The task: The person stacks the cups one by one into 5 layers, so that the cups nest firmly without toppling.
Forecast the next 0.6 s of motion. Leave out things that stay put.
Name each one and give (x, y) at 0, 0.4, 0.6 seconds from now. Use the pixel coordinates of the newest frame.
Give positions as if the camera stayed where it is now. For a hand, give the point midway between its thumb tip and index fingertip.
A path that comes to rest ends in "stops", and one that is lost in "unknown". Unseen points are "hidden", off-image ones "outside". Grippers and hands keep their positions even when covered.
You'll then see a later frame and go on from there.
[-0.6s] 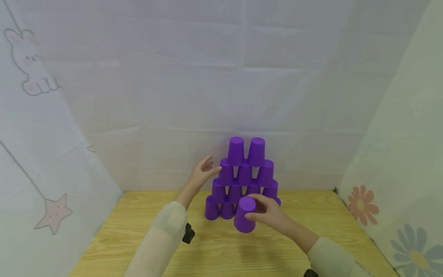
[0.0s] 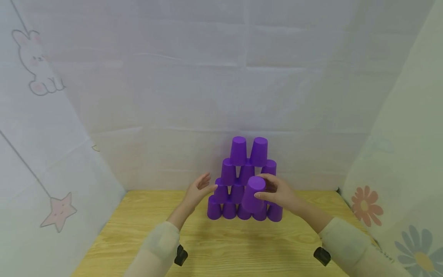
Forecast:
purple plastic cup: (254, 195) (257, 182) (256, 170)
left hand: (207, 179) (203, 188) (201, 193)
right hand: (249, 187) (251, 173) (251, 162)

